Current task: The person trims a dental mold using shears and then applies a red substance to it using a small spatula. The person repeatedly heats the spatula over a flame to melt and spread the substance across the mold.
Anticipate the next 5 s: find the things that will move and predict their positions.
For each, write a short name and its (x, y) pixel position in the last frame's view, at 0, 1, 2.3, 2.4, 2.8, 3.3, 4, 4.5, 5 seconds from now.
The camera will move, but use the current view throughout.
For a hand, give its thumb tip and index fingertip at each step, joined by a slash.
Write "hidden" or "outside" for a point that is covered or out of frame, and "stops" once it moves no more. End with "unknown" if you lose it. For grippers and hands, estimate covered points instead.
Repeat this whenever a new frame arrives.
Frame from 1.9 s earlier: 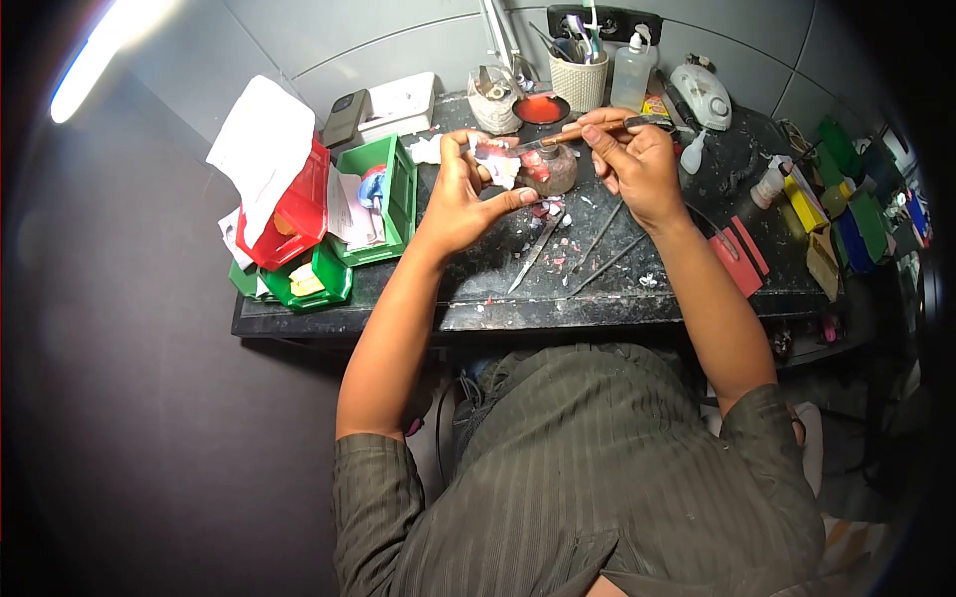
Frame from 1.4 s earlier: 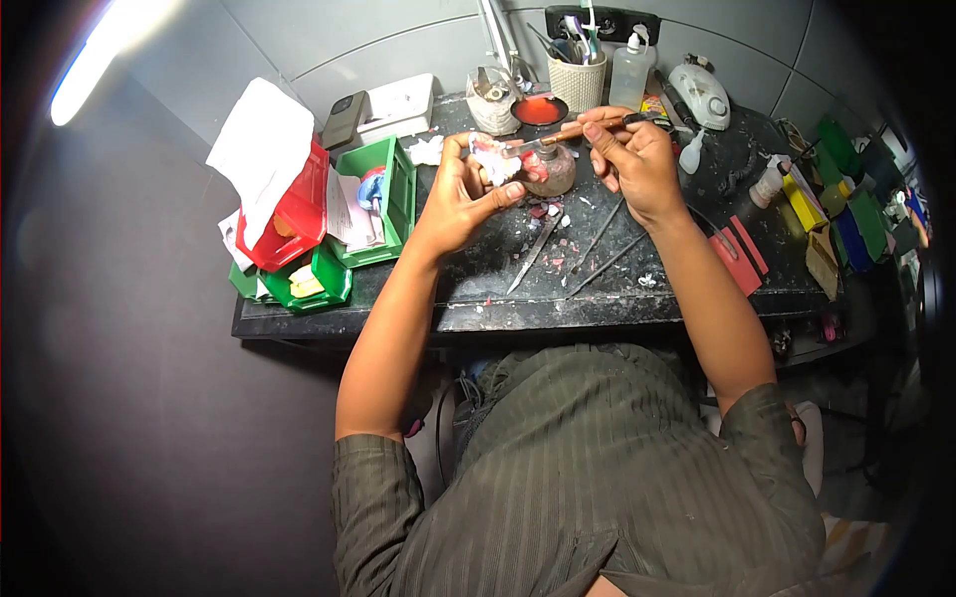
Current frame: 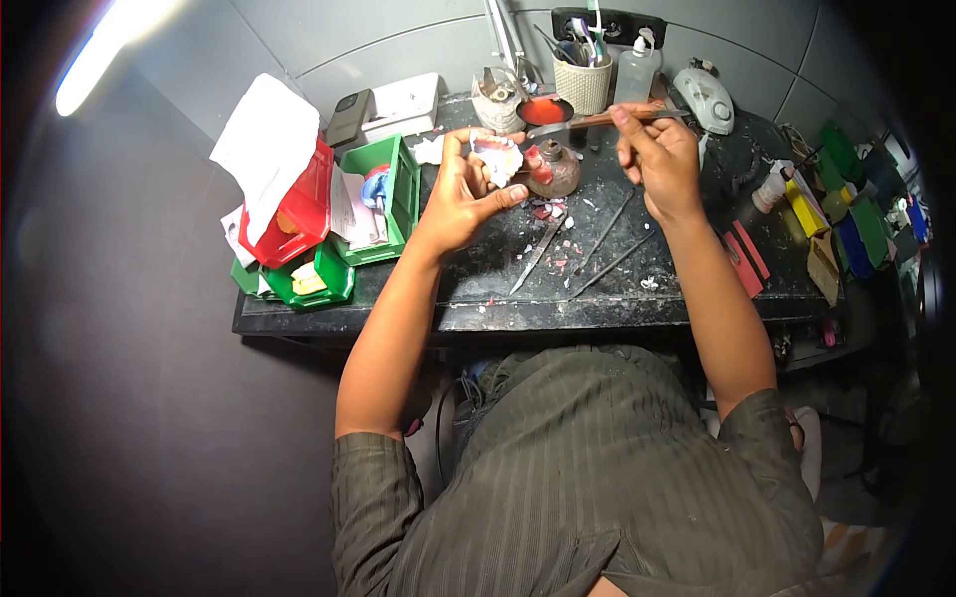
wooden-handled wax spatula: (609, 118) (594, 136) (583, 146) (586, 141) (589, 141) (590, 141) (614, 120) (617, 111) (595, 134)
left hand: (526, 194)/(493, 140) (533, 203)/(496, 135) (535, 206)/(498, 142) (536, 206)/(499, 141) (536, 205)/(497, 140) (536, 205)/(497, 140) (531, 198)/(495, 136) (517, 183)/(503, 126) (513, 176)/(507, 131)
right hand: (619, 111)/(613, 111) (597, 134)/(592, 128) (580, 146)/(575, 146) (585, 137)/(578, 136) (591, 136)/(585, 133) (591, 139)/(586, 138) (610, 116)/(605, 115) (617, 110)/(616, 108) (594, 133)/(586, 126)

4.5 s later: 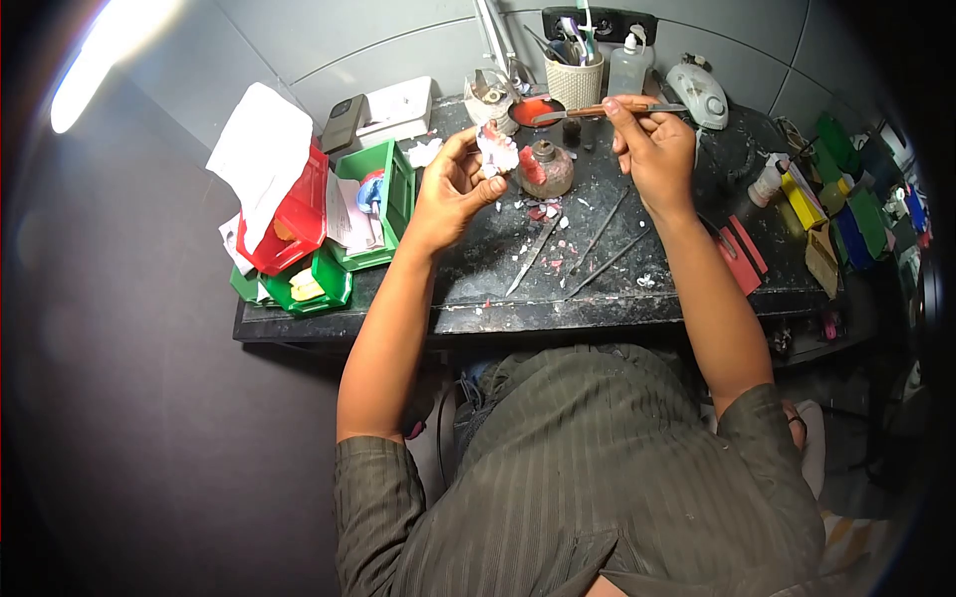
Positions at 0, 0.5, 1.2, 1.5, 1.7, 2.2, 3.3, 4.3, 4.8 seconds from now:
wooden-handled wax spatula: (608, 109) (585, 133) (585, 135) (586, 134) (586, 137) (590, 134) (591, 132) (607, 114) (589, 131)
left hand: (509, 184)/(494, 128) (505, 177)/(499, 133) (505, 176)/(498, 133) (503, 178)/(496, 134) (504, 180)/(495, 133) (502, 175)/(496, 134) (516, 191)/(488, 124) (475, 153)/(495, 136) (472, 150)/(496, 138)
right hand: (608, 108)/(607, 107) (584, 133)/(576, 126) (582, 136)/(576, 130) (584, 135)/(577, 131) (583, 139)/(576, 130) (590, 132)/(585, 126) (588, 133)/(581, 127) (604, 109)/(603, 104) (588, 131)/(581, 125)

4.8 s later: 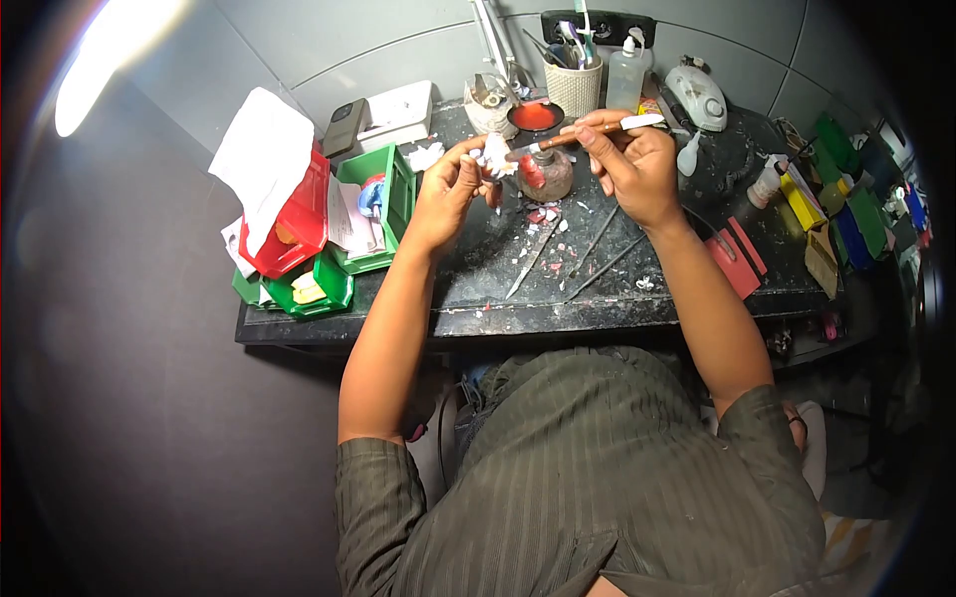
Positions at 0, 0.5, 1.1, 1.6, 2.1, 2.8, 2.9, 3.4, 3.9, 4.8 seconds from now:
wooden-handled wax spatula: (587, 134) (585, 137) (609, 116) (590, 132) (589, 131) (580, 140) stops
left hand: (472, 154)/(495, 143) (476, 161)/(501, 149) (467, 152)/(504, 152) (466, 150)/(506, 152) (468, 150)/(507, 158) stops
right hand: (585, 134)/(579, 129) (583, 135)/(577, 130) (606, 112)/(605, 109) (585, 133)/(581, 130) (584, 132)/(579, 131) (582, 138)/(576, 137) (578, 138)/(572, 137) (577, 143)/(571, 142) (573, 144)/(567, 144) (579, 139)/(574, 139)

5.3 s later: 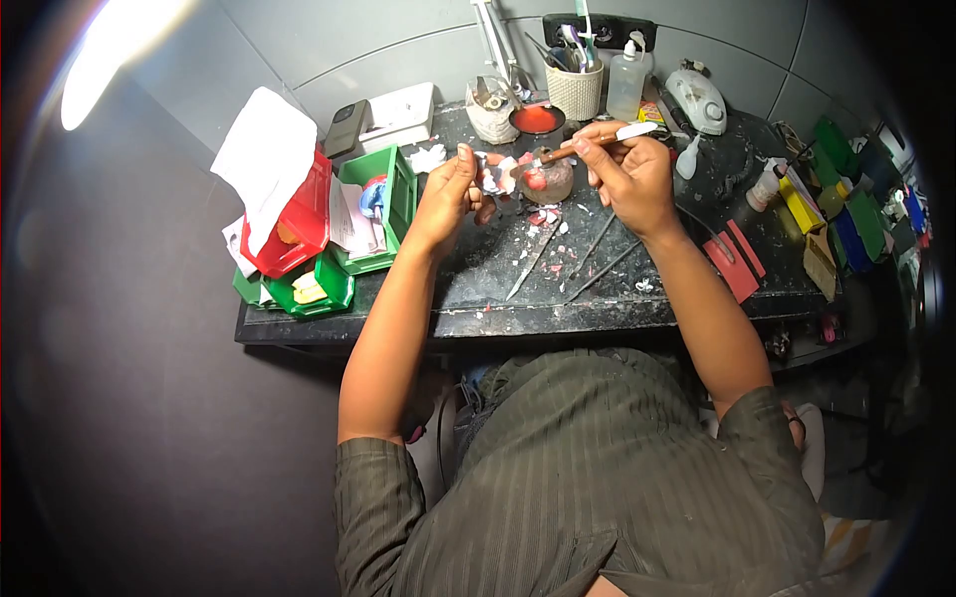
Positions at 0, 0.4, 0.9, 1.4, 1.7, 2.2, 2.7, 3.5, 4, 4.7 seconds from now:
wooden-handled wax spatula: (583, 145) (581, 148) (602, 132) (586, 140) (588, 140) (583, 142) (583, 141) (595, 135) (611, 121) (593, 141)
right hand: (581, 143)/(578, 142) (581, 145)/(577, 143) (603, 127)/(599, 126) (587, 140)/(579, 137) (587, 136)/(582, 134) (586, 135)/(581, 134) (585, 134)/(579, 134) (593, 129)/(587, 129) (610, 119)/(606, 112) (592, 143)/(586, 135)

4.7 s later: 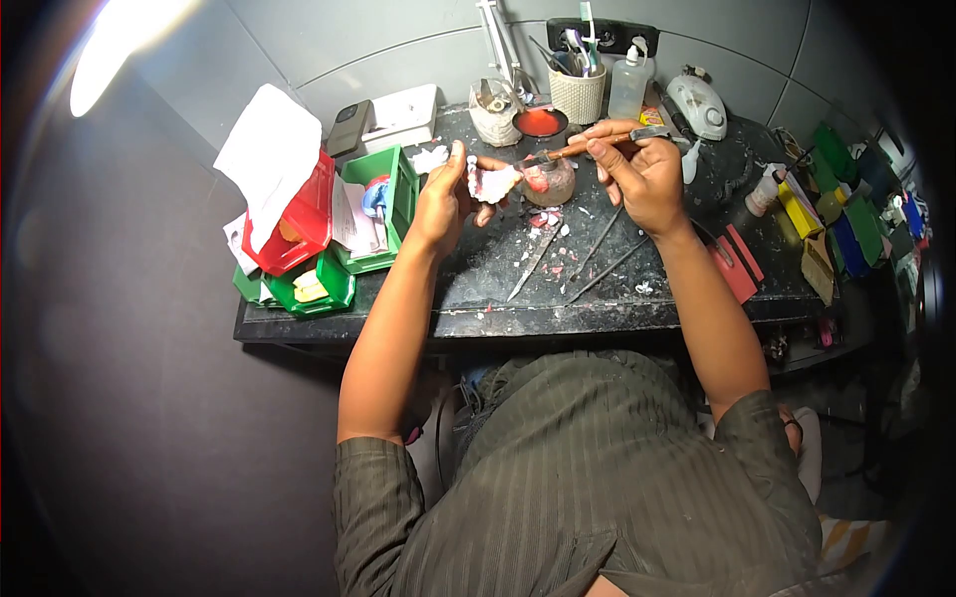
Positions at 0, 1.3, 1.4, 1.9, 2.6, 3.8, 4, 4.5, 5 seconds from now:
pink and white dental mold: (493, 182) (486, 179) (486, 179) (484, 178) (496, 183) (439, 177) (444, 178) (474, 156) (490, 160)
wooden-handled wax spatula: (596, 145) (593, 146) (593, 146) (590, 148) (613, 129) (614, 130) (613, 129) (617, 121) (585, 143)
left hand: (454, 141)/(508, 171) (446, 139)/(499, 170) (447, 139)/(500, 169) (441, 140)/(497, 167) (469, 144)/(505, 173) (418, 148)/(468, 143) (423, 148)/(476, 151) (502, 179)/(472, 130) (520, 194)/(496, 132)

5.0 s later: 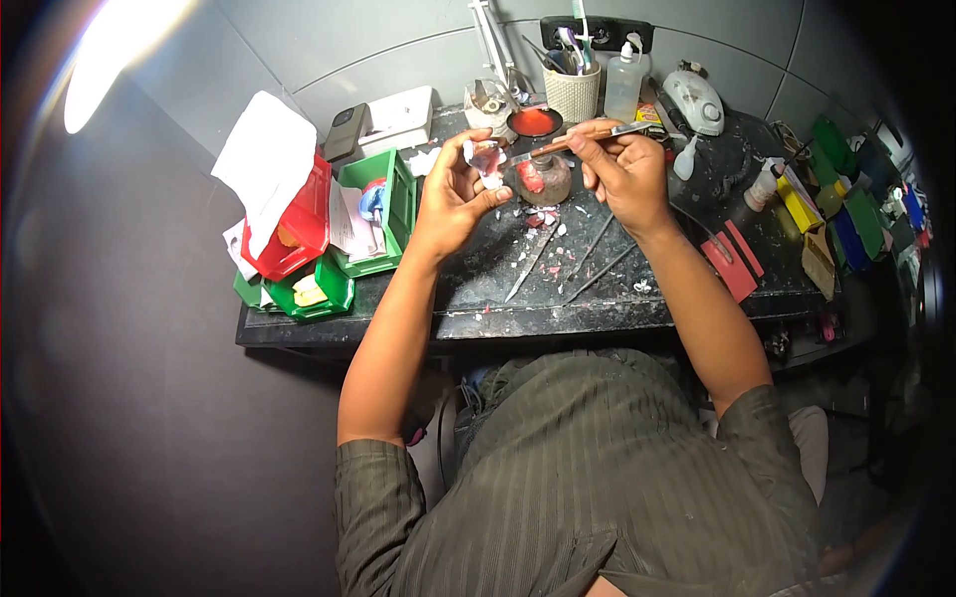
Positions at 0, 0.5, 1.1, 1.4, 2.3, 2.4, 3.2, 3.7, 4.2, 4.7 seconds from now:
wooden-handled wax spatula: (578, 142) (575, 144) (573, 147) (575, 152) (575, 155) (577, 155) (575, 157) (578, 146) (591, 140) (606, 118)
right hand: (574, 141)/(570, 140) (573, 146)/(566, 142) (568, 146)/(565, 147) (572, 150)/(567, 149) (576, 153)/(569, 148) (577, 153)/(571, 148) (573, 156)/(566, 152) (577, 146)/(572, 145) (586, 135)/(585, 135) (606, 117)/(602, 113)

